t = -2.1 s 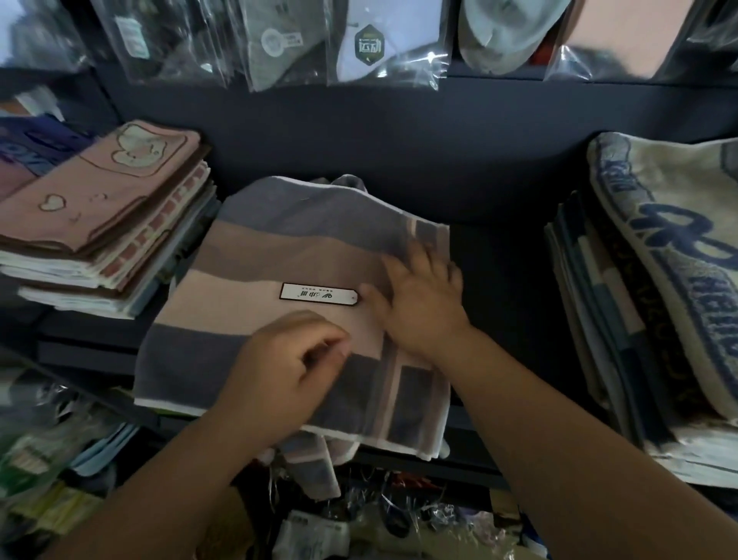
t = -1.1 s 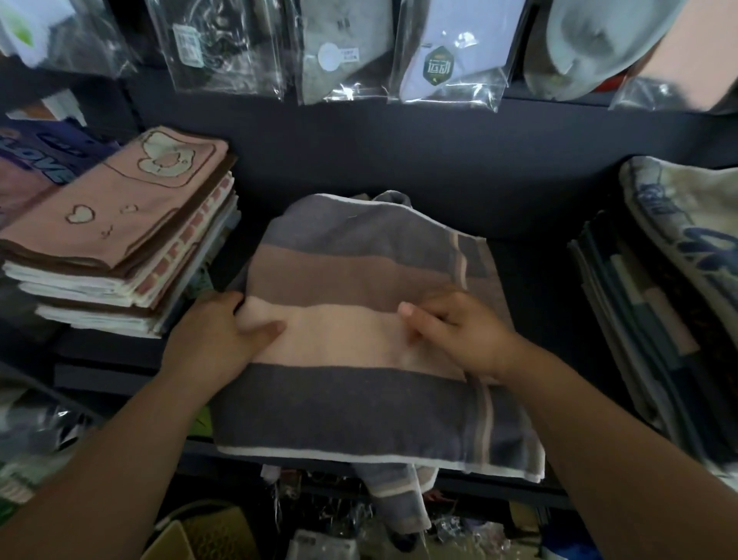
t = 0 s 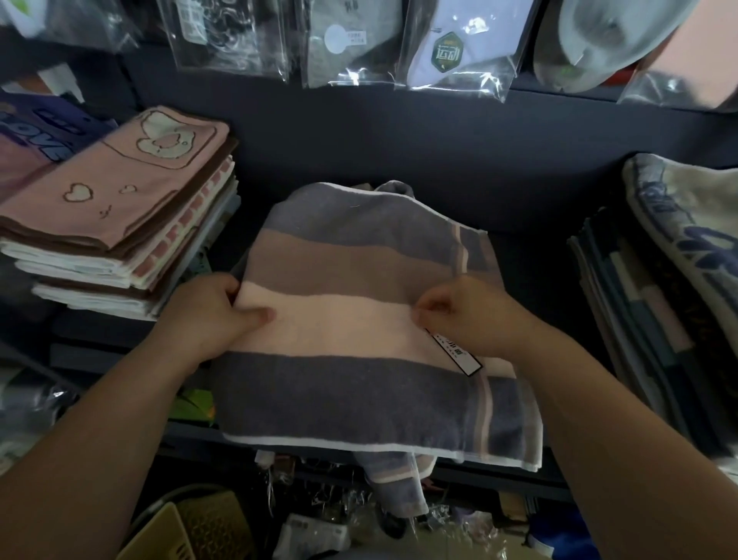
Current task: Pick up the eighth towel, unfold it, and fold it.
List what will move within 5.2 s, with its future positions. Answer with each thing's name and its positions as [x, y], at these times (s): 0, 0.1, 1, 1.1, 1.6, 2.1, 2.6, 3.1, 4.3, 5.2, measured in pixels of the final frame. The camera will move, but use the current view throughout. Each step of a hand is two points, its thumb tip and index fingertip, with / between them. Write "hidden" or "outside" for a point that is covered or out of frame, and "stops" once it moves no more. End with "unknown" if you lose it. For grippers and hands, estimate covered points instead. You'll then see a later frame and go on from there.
grey and pink striped towel: [363, 323] [361, 321] [350, 329] [354, 329] [354, 329] [351, 323] [331, 338] [447, 266] [461, 324] [467, 336]
left hand: [277, 311]/[254, 306] [271, 311]/[256, 298] [268, 353]/[272, 300] [270, 352]/[274, 301] [271, 350]/[280, 305] [263, 351]/[260, 330] [274, 395]/[270, 325] [450, 373]/[477, 297] [541, 407]/[544, 386] [481, 349]/[428, 281]
right hand: [414, 313]/[411, 321] [392, 296]/[394, 295] [304, 229]/[318, 204] [303, 219]/[316, 211] [290, 224]/[313, 226] [293, 190]/[292, 175] [229, 244]/[264, 250] [448, 165]/[433, 172] [483, 286]/[489, 276] [533, 367]/[521, 334]

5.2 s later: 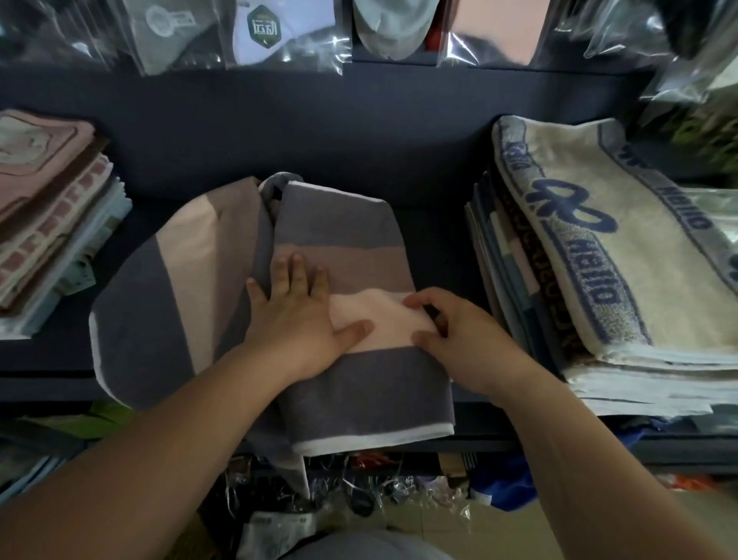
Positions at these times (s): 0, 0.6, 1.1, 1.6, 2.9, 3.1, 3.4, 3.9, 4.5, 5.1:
grey and pink striped towel: [355, 309] [339, 310] [353, 325] [364, 332] [566, 307] [598, 290] [598, 267] [579, 291] [578, 226] [587, 219]
left hand: [368, 319]/[321, 262] [334, 319]/[325, 268] [347, 228]/[331, 207] [368, 234]/[347, 223] [503, 106]/[483, 117] [550, 123]/[530, 138] [576, 110]/[563, 122] [501, 173]/[503, 185] [536, 105]/[519, 91] [538, 108]/[532, 87]
right hand: [415, 330]/[404, 300] [345, 301]/[350, 263] [365, 327]/[371, 283] [411, 376]/[451, 385] outside outside outside outside outside outside

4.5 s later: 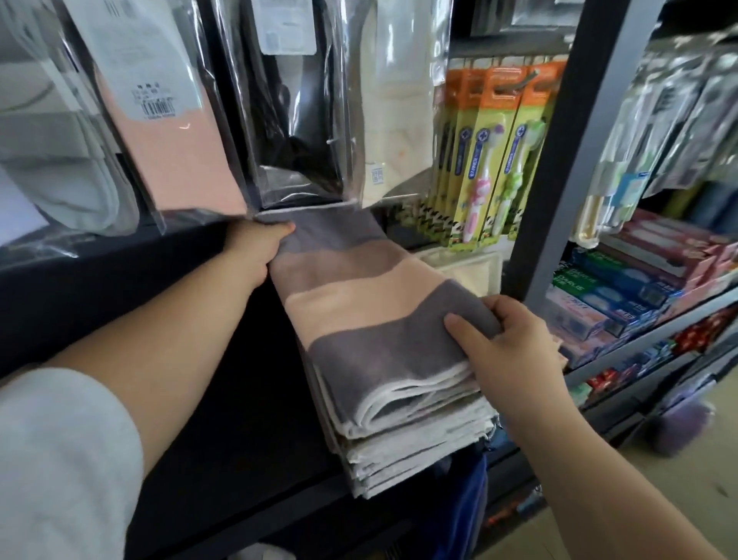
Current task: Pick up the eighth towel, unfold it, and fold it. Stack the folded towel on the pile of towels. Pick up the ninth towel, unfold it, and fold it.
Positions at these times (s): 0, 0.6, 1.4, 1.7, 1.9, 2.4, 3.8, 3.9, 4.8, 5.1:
grey and pink striped towel: [369, 300] [375, 293] [373, 293] [360, 284] stops
grey and pink striped towel: outside outside outside outside outside [13, 522] [134, 510] [146, 509] outside outside
left hand: [294, 223]/[281, 215] [300, 224]/[292, 209] [367, 280]/[355, 250] [351, 267]/[327, 243] [307, 277]/[295, 261] [114, 467]/[72, 441] outside outside outside outside
right hand: [451, 314]/[457, 320] [459, 320]/[450, 317] [332, 355]/[366, 280] [352, 383]/[386, 297] [378, 370]/[398, 303] [140, 454]/[162, 432] [111, 400]/[150, 418] [49, 428]/[81, 397] outside outside

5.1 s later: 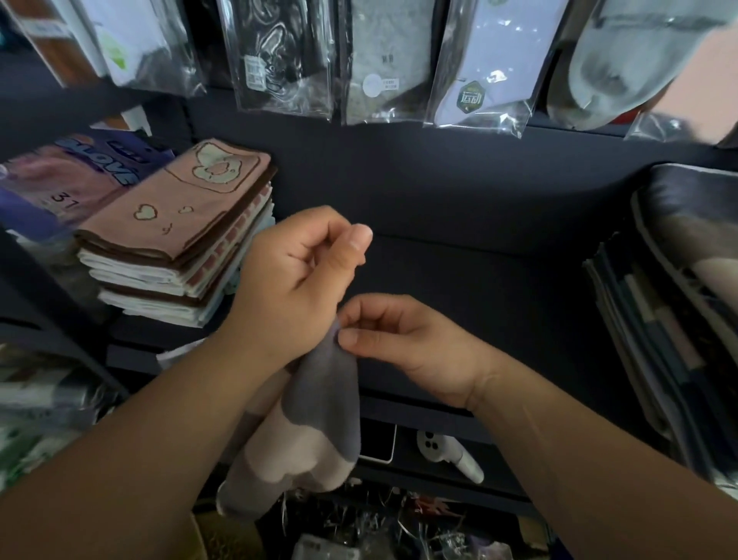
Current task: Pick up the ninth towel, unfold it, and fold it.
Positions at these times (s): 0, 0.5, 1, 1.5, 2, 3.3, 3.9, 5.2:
grey and pink striped towel: [300, 421] [478, 520] [427, 440] [450, 334] [391, 343] [411, 324] [411, 330] [446, 319]
left hand: [358, 218]/[357, 259] [426, 288]/[391, 280] [308, 249]/[275, 266] [333, 161]/[301, 177] [364, 232]/[351, 235] [188, 371]/[197, 387] [210, 379]/[235, 379] [287, 268]/[278, 278]
right hand: [344, 338]/[332, 339] [391, 356]/[380, 352] [481, 391]/[497, 391] [599, 237]/[596, 248] [451, 330]/[481, 293] [324, 345]/[328, 293] [321, 342]/[329, 291] [366, 291]/[366, 307]

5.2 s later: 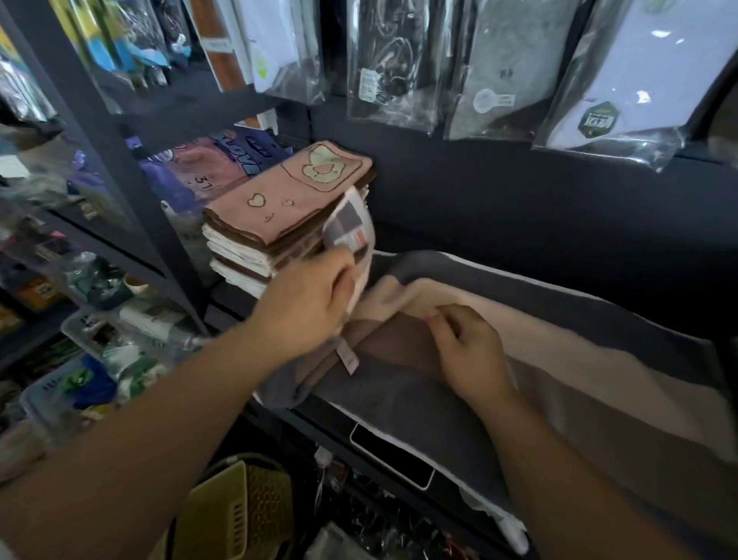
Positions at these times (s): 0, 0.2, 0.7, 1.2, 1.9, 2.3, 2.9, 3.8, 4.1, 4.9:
grey and pink striped towel: [496, 369] [509, 378] [475, 370] [385, 340] [452, 335] [462, 360] [501, 369] [423, 346] stops
left hand: [354, 273]/[346, 281] [372, 361]/[376, 327] [288, 368]/[273, 363] [193, 214]/[178, 223] [442, 390]/[445, 394] [489, 461]/[472, 467] [629, 516]/[624, 519] [389, 324]/[377, 281] [434, 365]/[422, 351] [475, 422]/[451, 431]
right hand: [432, 311]/[428, 327] [425, 289]/[424, 279] [388, 290]/[408, 266] [356, 182]/[357, 149] [522, 206]/[508, 210] [541, 312]/[533, 310] [633, 331]/[623, 335] [475, 309]/[488, 293] [531, 302]/[528, 296] [507, 307]/[503, 288]

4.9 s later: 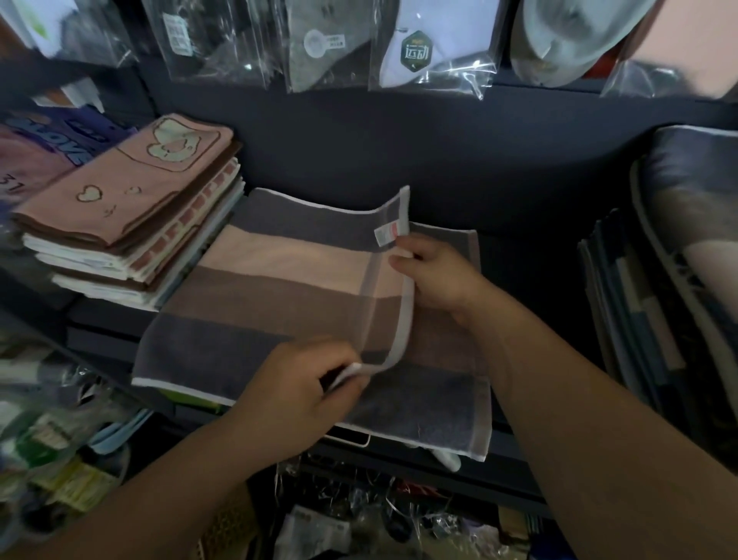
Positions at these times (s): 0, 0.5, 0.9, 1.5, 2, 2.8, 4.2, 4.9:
grey and pink striped towel: [311, 312] [360, 314] [363, 313] [391, 323] [353, 313] [324, 306] [367, 317] [381, 366]
left hand: [366, 372]/[347, 387] [486, 400]/[461, 408] [495, 424]/[461, 428] [541, 481]/[521, 471] [389, 336]/[379, 283] [419, 438]/[419, 428] [395, 324]/[381, 289] [334, 306]/[314, 258]
right hand: [392, 256]/[389, 239] [487, 262]/[478, 266] [490, 288]/[490, 263] [526, 302]/[504, 277] [472, 295]/[472, 269] [454, 290]/[453, 271] [409, 311]/[416, 268] [446, 298]/[459, 268]

